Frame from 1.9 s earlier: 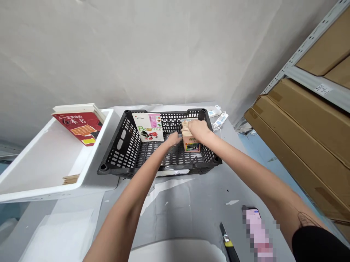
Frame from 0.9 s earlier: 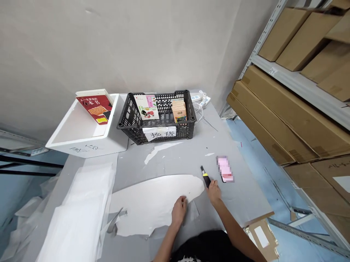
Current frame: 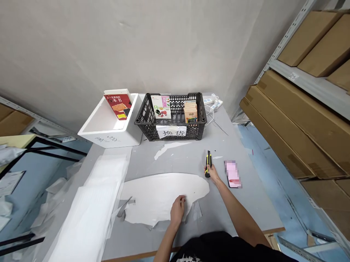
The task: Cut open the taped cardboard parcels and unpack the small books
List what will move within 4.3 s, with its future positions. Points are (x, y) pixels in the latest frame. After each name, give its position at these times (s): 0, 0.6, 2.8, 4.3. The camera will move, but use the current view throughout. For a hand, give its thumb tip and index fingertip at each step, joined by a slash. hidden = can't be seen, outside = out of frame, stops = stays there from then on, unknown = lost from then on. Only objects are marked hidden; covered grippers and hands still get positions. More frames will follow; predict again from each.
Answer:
large cardboard parcel with white label: hidden hidden outside (110, 191)
left hand: (183, 198)/(185, 197) (172, 221)/(174, 217) unknown
right hand: (206, 162)/(207, 166) (204, 171)/(207, 167) unknown

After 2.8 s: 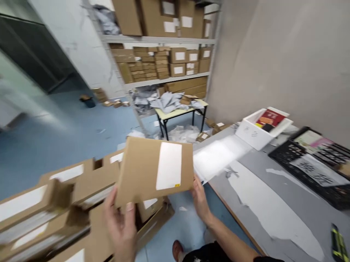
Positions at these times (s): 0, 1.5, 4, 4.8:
large cardboard parcel with white label: (156, 169) (231, 151) (224, 149) (224, 149)
left hand: (129, 206)/(112, 190) (192, 164)/(187, 161) (248, 184)/(241, 178) (116, 222)/(109, 220)
right hand: (195, 181)/(189, 170) (218, 144)/(214, 142) (284, 181)/(274, 181) (146, 183)/(144, 179)

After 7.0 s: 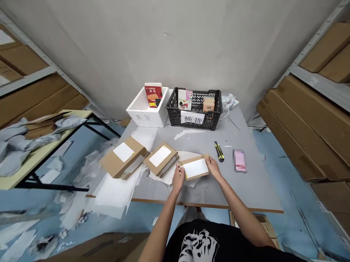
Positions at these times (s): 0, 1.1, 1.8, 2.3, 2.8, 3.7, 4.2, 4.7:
yellow and black utility knife: (219, 151) (218, 146) (219, 143) (220, 136) stops
small taped cardboard parcel: (194, 168) (194, 157) (198, 146) (204, 138) (206, 147) (204, 147) (203, 150) (205, 148)
left hand: (183, 168)/(178, 163) (197, 168)/(192, 153) (194, 153)/(183, 142) (203, 155)/(190, 145) (197, 147)/(196, 142) (194, 139)/(194, 139) unknown
right hand: (206, 157)/(206, 157) (219, 154)/(220, 152) (218, 149)/(219, 148) (210, 150)/(209, 143) (210, 150)/(212, 143) (210, 141)/(206, 141) (209, 139)/(205, 141) (212, 138)/(207, 142)

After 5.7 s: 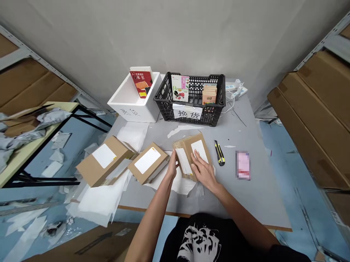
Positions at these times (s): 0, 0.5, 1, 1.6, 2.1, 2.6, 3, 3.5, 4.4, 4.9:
small taped cardboard parcel: (149, 163) (149, 163) (149, 163) (149, 163) (149, 163) (149, 163) (149, 163) (149, 163) (159, 168) (168, 165)
small taped cardboard parcel: (193, 156) (195, 155) (195, 154) (196, 163) (200, 153) (203, 156) (198, 159) (205, 156) (200, 157) (200, 157)
left hand: (174, 150)/(181, 150) (180, 164)/(185, 164) (185, 146)/(187, 145) (186, 165)/(185, 159) (190, 177)/(188, 167) (196, 170)/(196, 157) (190, 160)/(188, 154) (178, 158)/(174, 151) (145, 168)/(149, 160) (156, 166)/(159, 162)

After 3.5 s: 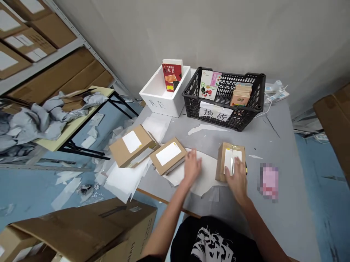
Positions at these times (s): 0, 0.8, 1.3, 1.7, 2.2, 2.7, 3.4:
small taped cardboard parcel: (169, 156) (178, 163) (186, 161) (184, 161) (187, 159) (187, 155) (183, 150)
left hand: (199, 157)/(196, 149) (166, 160)/(170, 153) (175, 159)/(177, 156) unknown
right hand: (223, 168)/(230, 158) (189, 167)/(190, 160) (173, 166)/(179, 155) (189, 163)/(192, 155) (194, 155)/(194, 154) (195, 139)/(195, 142) (179, 164)/(182, 150)

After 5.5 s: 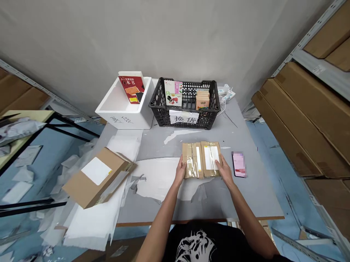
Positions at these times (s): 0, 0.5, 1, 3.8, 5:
large cardboard parcel with white label: (98, 177) (98, 177) (97, 180) (159, 185) (150, 196)
small taped cardboard parcel: (192, 160) (199, 161) stops
small taped cardboard parcel: (212, 159) (220, 159) stops
left hand: (187, 162)/(183, 154) (159, 166)/(151, 161) (70, 201)/(69, 200) (131, 179)/(134, 174) (122, 220)/(127, 220)
right hand: (216, 160)/(220, 154) (202, 164)/(205, 155) (118, 167)/(126, 158) (187, 179)/(188, 176) (180, 192)/(180, 183)

